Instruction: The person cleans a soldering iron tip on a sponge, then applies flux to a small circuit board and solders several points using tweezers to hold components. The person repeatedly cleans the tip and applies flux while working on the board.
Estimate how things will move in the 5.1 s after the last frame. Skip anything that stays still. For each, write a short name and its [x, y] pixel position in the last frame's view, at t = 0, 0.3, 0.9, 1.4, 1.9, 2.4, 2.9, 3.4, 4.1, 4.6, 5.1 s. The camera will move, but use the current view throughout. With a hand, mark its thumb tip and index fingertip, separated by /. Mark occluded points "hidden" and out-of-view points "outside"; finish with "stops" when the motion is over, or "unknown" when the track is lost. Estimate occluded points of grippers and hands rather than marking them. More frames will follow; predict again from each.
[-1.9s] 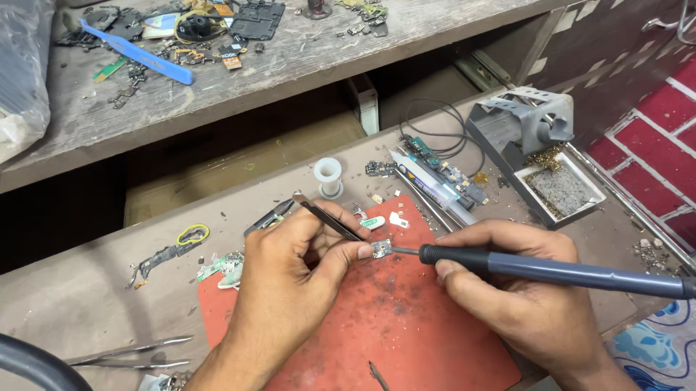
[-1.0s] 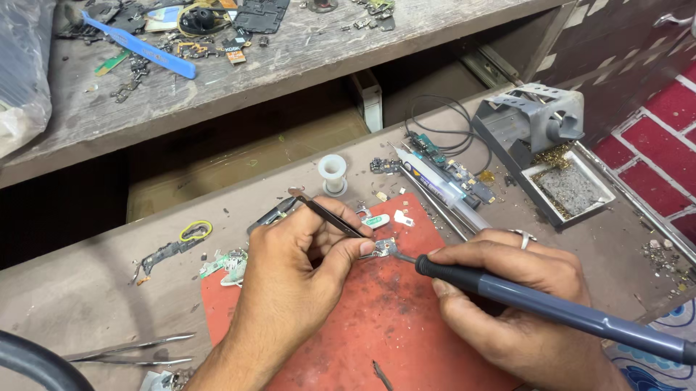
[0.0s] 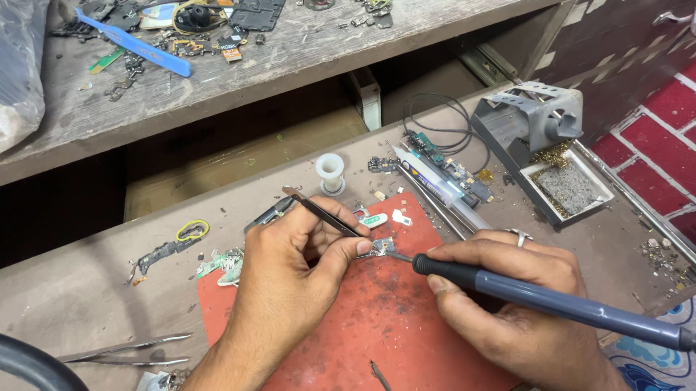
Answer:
blue-grey soldering iron: [542, 300] [541, 296] [549, 276] [548, 273] [544, 251] [542, 263] [541, 267] [542, 279] [541, 275] [541, 275] [539, 287]
right hand: [436, 282]/[431, 256] [437, 281]/[431, 256] [437, 273]/[430, 251] [435, 273]/[428, 250] [433, 260]/[429, 245] [433, 269]/[429, 245] stops

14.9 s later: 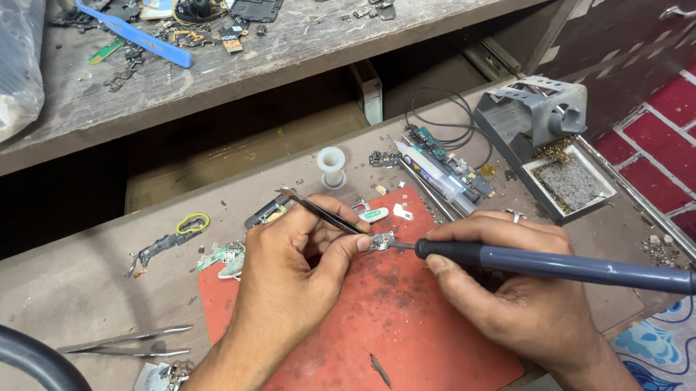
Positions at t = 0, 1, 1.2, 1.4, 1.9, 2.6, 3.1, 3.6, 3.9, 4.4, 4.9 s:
dark metal tweezers: [323, 213] [309, 206] [294, 198] [312, 203] [341, 216] [338, 206] [334, 197] [335, 198] [328, 201] stops
small grey circuit board: [380, 242] [366, 245] [366, 245] [366, 245] [383, 242] [385, 234] [382, 227] [381, 228] stops
white and green toothbrush: [373, 215] [348, 206] [335, 202] [210, 282] [220, 279] stops
left hand: [356, 235]/[352, 227] [330, 219]/[322, 197] [321, 213]/[312, 193] [347, 227]/[342, 204] [363, 243]/[360, 219] [362, 233]/[355, 213] [360, 223]/[352, 204] [360, 224]/[350, 203] [353, 223]/[346, 208] [355, 226]/[348, 214] [355, 227]/[348, 216]
right hand: [437, 263]/[433, 240] [442, 260]/[434, 235] [443, 259]/[435, 235] [444, 257]/[436, 235] [445, 260]/[436, 236] [443, 256]/[435, 234] [447, 260]/[438, 233] [444, 256]/[435, 230] [439, 253]/[432, 223] [439, 257]/[436, 229] [438, 258]/[432, 232]

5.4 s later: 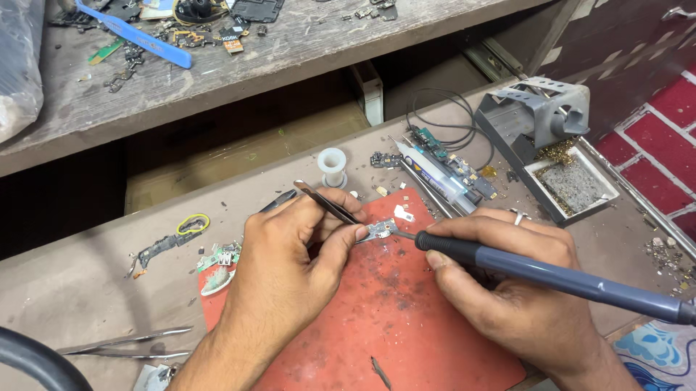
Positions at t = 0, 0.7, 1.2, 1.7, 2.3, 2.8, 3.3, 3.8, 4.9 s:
blue-grey soldering iron: [542, 274] [539, 270] [541, 265] [548, 261] [552, 262] [555, 262] stops
dark metal tweezers: [327, 204] [329, 203] [329, 203] [347, 207] [350, 200] [346, 180] [358, 200] [358, 196] [366, 192]
small grey circuit board: [376, 230] [376, 230] [378, 230] [386, 228] [385, 220] [389, 246] [390, 246] [391, 246] [395, 236]
left hand: [357, 227]/[348, 222] [357, 228]/[348, 219] [357, 228]/[350, 217] [373, 232]/[365, 213] [379, 224]/[364, 208] [372, 204]/[348, 204] [362, 232]/[370, 212] [368, 231]/[368, 208] [374, 227]/[347, 220]
right hand: [439, 261]/[436, 233] [433, 259]/[427, 232] [437, 257]/[431, 229] [441, 253]/[434, 223] [443, 252]/[433, 223] [447, 252]/[440, 225] [446, 248]/[442, 218] [450, 252]/[444, 224] [453, 252]/[448, 222]

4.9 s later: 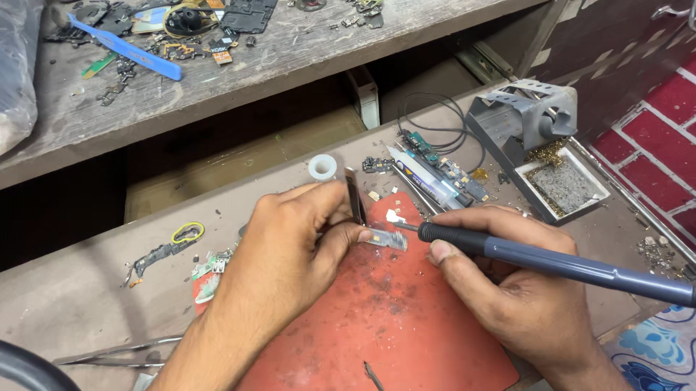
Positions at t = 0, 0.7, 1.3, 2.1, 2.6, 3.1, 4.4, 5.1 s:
blue-grey soldering iron: [545, 261] [544, 259] [528, 268] [513, 228] [512, 230] [513, 244] [511, 236] [511, 225]
dark metal tweezers: [355, 195] [327, 186] [331, 190] stops
small grey circuit board: [384, 239] [381, 235] [373, 238] stops
left hand: [363, 231]/[336, 224] [351, 223]/[338, 209] [351, 224]/[339, 214] [352, 226]/[338, 215] [352, 225]/[342, 210] [350, 225]/[338, 215] [350, 224]/[332, 221] [348, 224]/[333, 221]
right hand: [442, 253]/[437, 224] [441, 252]/[436, 221] [424, 256]/[420, 222] [410, 238]/[410, 230] [411, 238]/[409, 230] [409, 241]/[416, 242] [404, 231]/[412, 243] [415, 227]/[416, 247]

